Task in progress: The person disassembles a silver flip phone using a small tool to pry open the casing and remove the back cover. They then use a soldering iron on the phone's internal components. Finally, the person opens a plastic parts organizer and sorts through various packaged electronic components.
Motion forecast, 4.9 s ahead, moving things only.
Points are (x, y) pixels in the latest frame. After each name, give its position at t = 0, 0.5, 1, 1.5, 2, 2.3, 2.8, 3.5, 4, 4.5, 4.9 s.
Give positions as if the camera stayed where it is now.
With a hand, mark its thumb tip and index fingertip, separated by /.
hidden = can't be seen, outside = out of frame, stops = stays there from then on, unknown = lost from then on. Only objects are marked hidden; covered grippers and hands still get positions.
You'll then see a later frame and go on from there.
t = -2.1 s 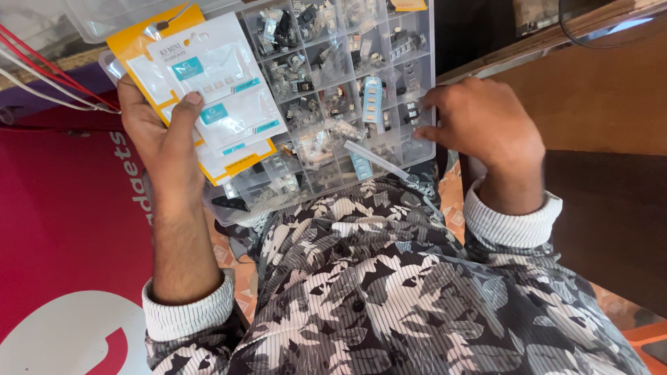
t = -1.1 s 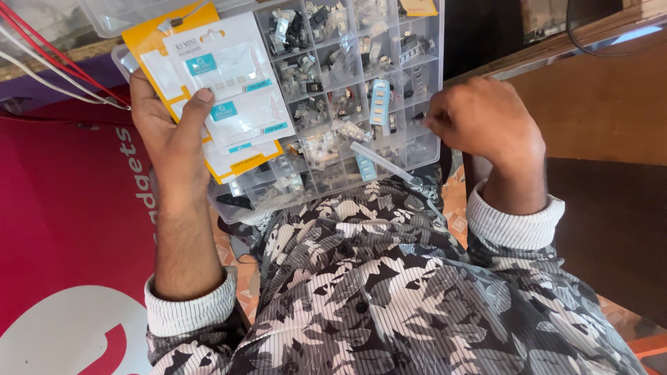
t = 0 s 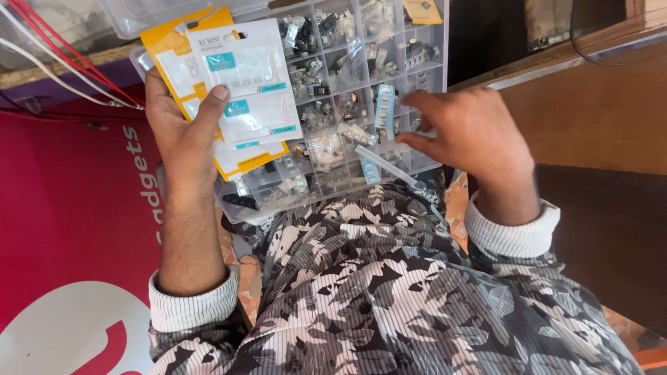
yellow-edged component packet: (214, 94) (216, 94) (283, 109) (285, 102) (246, 103) (203, 125) (169, 126) (160, 126) (162, 127) (162, 125) (164, 120)
white and teal component packet: (246, 84) (252, 86) (372, 70) (371, 68) (239, 81) hidden hidden hidden hidden hidden hidden
light blue strip of connectors: (385, 108) (410, 57) (402, 64) (392, 74) (378, 89) stops
left hand: (224, 89)/(186, 57) (230, 90)/(193, 61) (269, 103)/(272, 83) (275, 105)/(280, 87) (224, 95)/(232, 72) (195, 100)/(237, 96) (154, 111)/(201, 87) (143, 114)/(193, 83) (148, 112)/(198, 85) (144, 122)/(199, 89) (141, 129)/(203, 92)
right hand: (401, 139)/(407, 104) (410, 86)/(415, 77) (388, 84)/(390, 73) (397, 74)/(396, 71) (358, 123)/(354, 118) (350, 121)/(352, 111) (358, 114)/(361, 110) (366, 113)/(362, 102) (361, 107)/(362, 107) (360, 93)/(360, 75) (332, 103)/(351, 73)

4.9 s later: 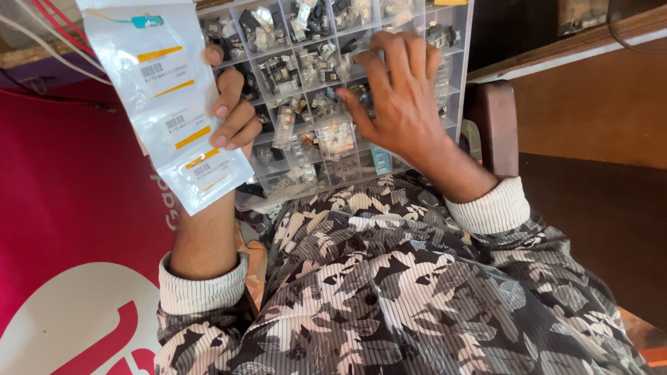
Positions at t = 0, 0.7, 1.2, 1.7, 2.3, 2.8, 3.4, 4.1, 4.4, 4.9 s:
yellow-edged component packet: (169, 104) (167, 99) (165, 100) (168, 101) (168, 102) (169, 103) (181, 104) (179, 108) (186, 112) (289, 83)
clear strip of small metal connectors: (436, 42) (436, 42) (436, 42) hidden hidden hidden hidden (416, 24) hidden hidden
left hand: (145, 113)/(209, 75) (141, 112)/(208, 74) (140, 107)/(207, 74) (144, 97)/(208, 72) (145, 107)/(211, 69) (147, 98)/(210, 71) (143, 109)/(213, 63) (145, 84)/(212, 64) (170, 100)/(217, 60) (267, 80)/(238, 31)
right hand: (343, 89)/(364, 57) (491, 1)/(482, 9) (477, 18)/outside (424, 54)/(419, 44) (429, 35)/(441, 30) (412, 55)/(419, 53) (403, 66)/(425, 60) (442, 28)/(449, 25) (397, 64)/(383, 54) (490, 14)/(483, 18)

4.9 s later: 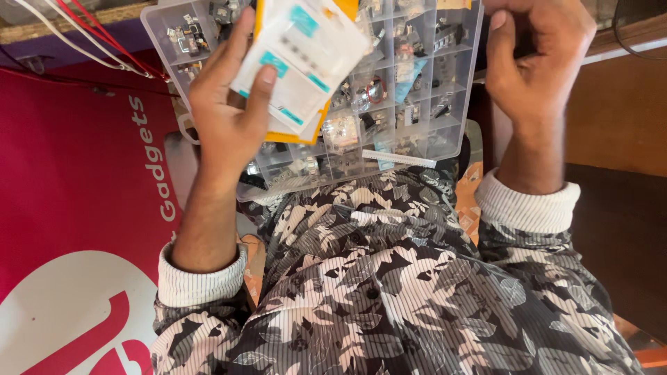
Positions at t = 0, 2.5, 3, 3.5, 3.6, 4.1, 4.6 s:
clear plastic parts organizer: (316, 86) (316, 86) (324, 77) (340, 79) (345, 77) (336, 98) (354, 82)
white and teal component packet: (302, 60) (324, 72) stops
left hand: (275, 68)/(248, 16) (199, 142)/(199, 119) (212, 142)/(214, 120) (204, 122)/(209, 102) (200, 121)/(209, 102) (239, 171)/(239, 134) (219, 167)/(223, 133)

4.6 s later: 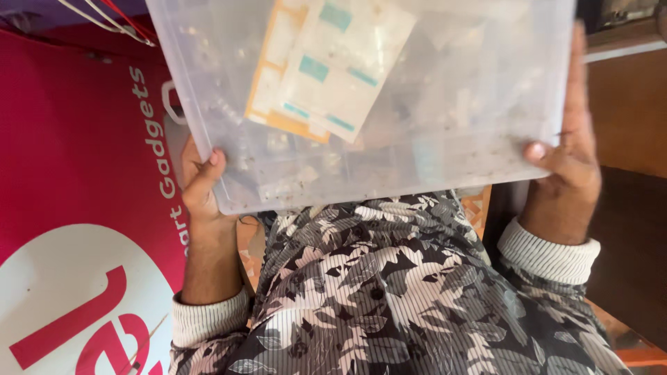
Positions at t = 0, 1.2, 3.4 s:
clear plastic parts organizer: (370, 68) outside (372, 2)
left hand: (218, 152)/(223, 114) (254, 0)/outside unknown
right hand: (525, 147)/(571, 33) (608, 31)/(603, 22) (587, 8)/outside

